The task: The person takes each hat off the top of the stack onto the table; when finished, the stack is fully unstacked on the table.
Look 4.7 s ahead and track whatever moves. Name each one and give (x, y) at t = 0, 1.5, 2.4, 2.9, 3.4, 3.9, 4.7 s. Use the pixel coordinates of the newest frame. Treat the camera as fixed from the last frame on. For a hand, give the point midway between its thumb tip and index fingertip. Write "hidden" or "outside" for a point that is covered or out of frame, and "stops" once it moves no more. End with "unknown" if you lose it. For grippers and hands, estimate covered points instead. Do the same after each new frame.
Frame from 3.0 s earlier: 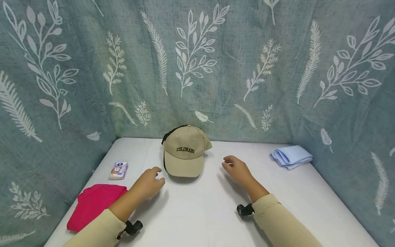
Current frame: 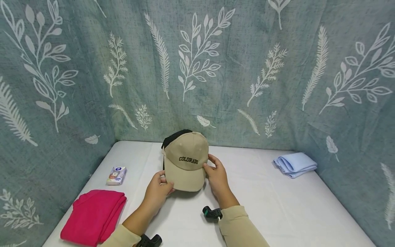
khaki Colorado cap: (187, 161) (213, 165) (229, 163) (230, 163) (229, 164) (227, 164) (226, 163)
left hand: (176, 175) (199, 177) (215, 175) (216, 175) (220, 178) (216, 177) (215, 180)
right hand: (210, 157) (234, 162) (249, 162) (250, 161) (246, 165) (245, 165) (243, 167)

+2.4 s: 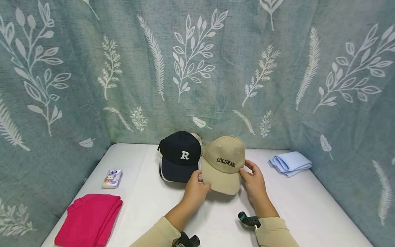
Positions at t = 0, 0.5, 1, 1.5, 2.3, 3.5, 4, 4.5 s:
left hand: (211, 176) (213, 175) (216, 178) (212, 178) (211, 181) (208, 181) (193, 178) (179, 175)
right hand: (244, 162) (246, 161) (242, 165) (241, 165) (239, 167) (239, 166) (234, 165) (223, 165)

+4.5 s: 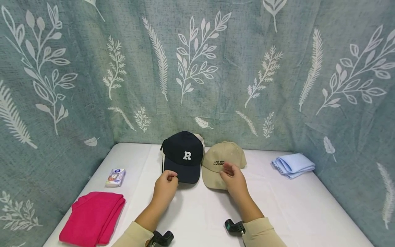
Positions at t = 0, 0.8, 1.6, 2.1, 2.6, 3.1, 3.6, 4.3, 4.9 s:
left hand: (181, 175) (171, 170) (171, 169) (171, 169) (171, 171) (170, 172) (170, 172) (171, 172) (174, 172)
right hand: (225, 166) (212, 161) (202, 162) (200, 163) (201, 162) (202, 161) (202, 160) (203, 160) (205, 162)

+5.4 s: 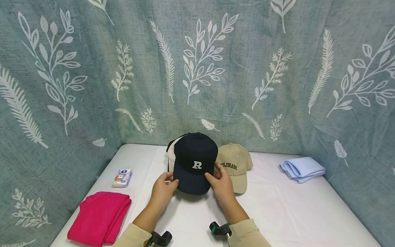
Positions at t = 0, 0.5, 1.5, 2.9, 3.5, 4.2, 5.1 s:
navy cap with white R: (195, 164) (197, 165) (198, 165) (220, 166) (229, 166) (244, 164) (267, 167)
left hand: (183, 175) (184, 176) (184, 174) (206, 177) (216, 176) (231, 174) (251, 176)
right hand: (214, 165) (216, 165) (219, 165) (240, 167) (249, 165) (263, 162) (287, 165)

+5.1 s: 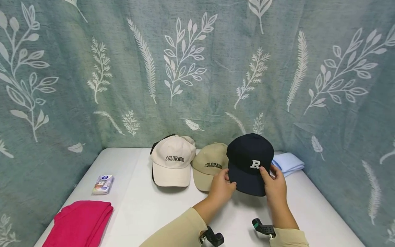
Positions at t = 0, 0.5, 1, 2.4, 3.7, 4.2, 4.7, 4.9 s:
left hand: (236, 174) (242, 179) (241, 181) (245, 186) (245, 191) (240, 196) (230, 194) (223, 190)
right hand: (268, 162) (274, 167) (271, 169) (269, 173) (267, 169) (258, 170) (245, 173) (242, 173)

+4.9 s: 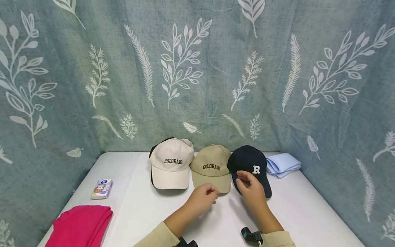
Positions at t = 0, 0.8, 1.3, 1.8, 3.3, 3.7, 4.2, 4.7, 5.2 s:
left hand: (221, 191) (201, 186) (185, 179) (170, 175) (157, 175) (158, 176) stops
right hand: (240, 174) (231, 175) (219, 171) (210, 169) (189, 165) (188, 167) stops

